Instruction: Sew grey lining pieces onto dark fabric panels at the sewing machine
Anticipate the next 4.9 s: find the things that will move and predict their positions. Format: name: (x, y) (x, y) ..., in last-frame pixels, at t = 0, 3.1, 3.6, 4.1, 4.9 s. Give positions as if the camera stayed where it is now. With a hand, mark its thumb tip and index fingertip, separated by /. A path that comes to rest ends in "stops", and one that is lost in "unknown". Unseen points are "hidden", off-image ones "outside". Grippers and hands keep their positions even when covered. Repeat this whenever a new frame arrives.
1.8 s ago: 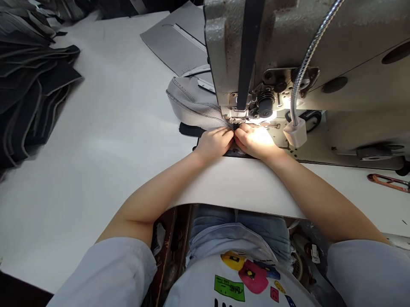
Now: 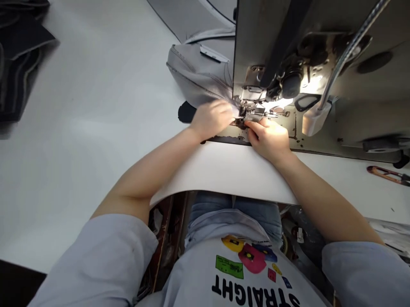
curved dark fabric piece with grey end: hidden hidden hidden (17, 159) (139, 126)
left hand: (230, 116)/(230, 115) (116, 243)/(111, 242) unknown

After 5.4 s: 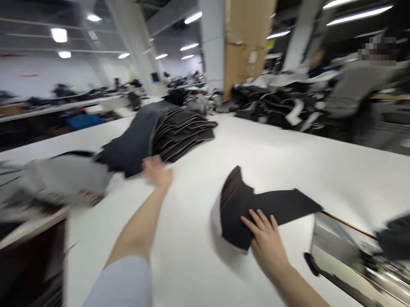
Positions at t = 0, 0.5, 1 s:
curved dark fabric piece with grey end: (259, 209) (255, 204) (267, 252)
large dark panel with grey zippered back: (150, 140) (165, 146) (182, 153)
right hand: (257, 236)/(242, 218) (248, 230)/(241, 212) (291, 300)/(265, 279)

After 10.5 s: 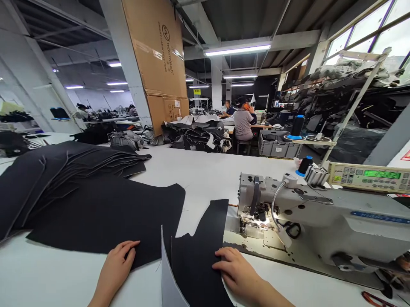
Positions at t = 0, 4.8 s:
left hand: (134, 246)/(139, 241) (153, 254)/(157, 237)
right hand: (224, 272)/(211, 269) (209, 270)/(203, 251)

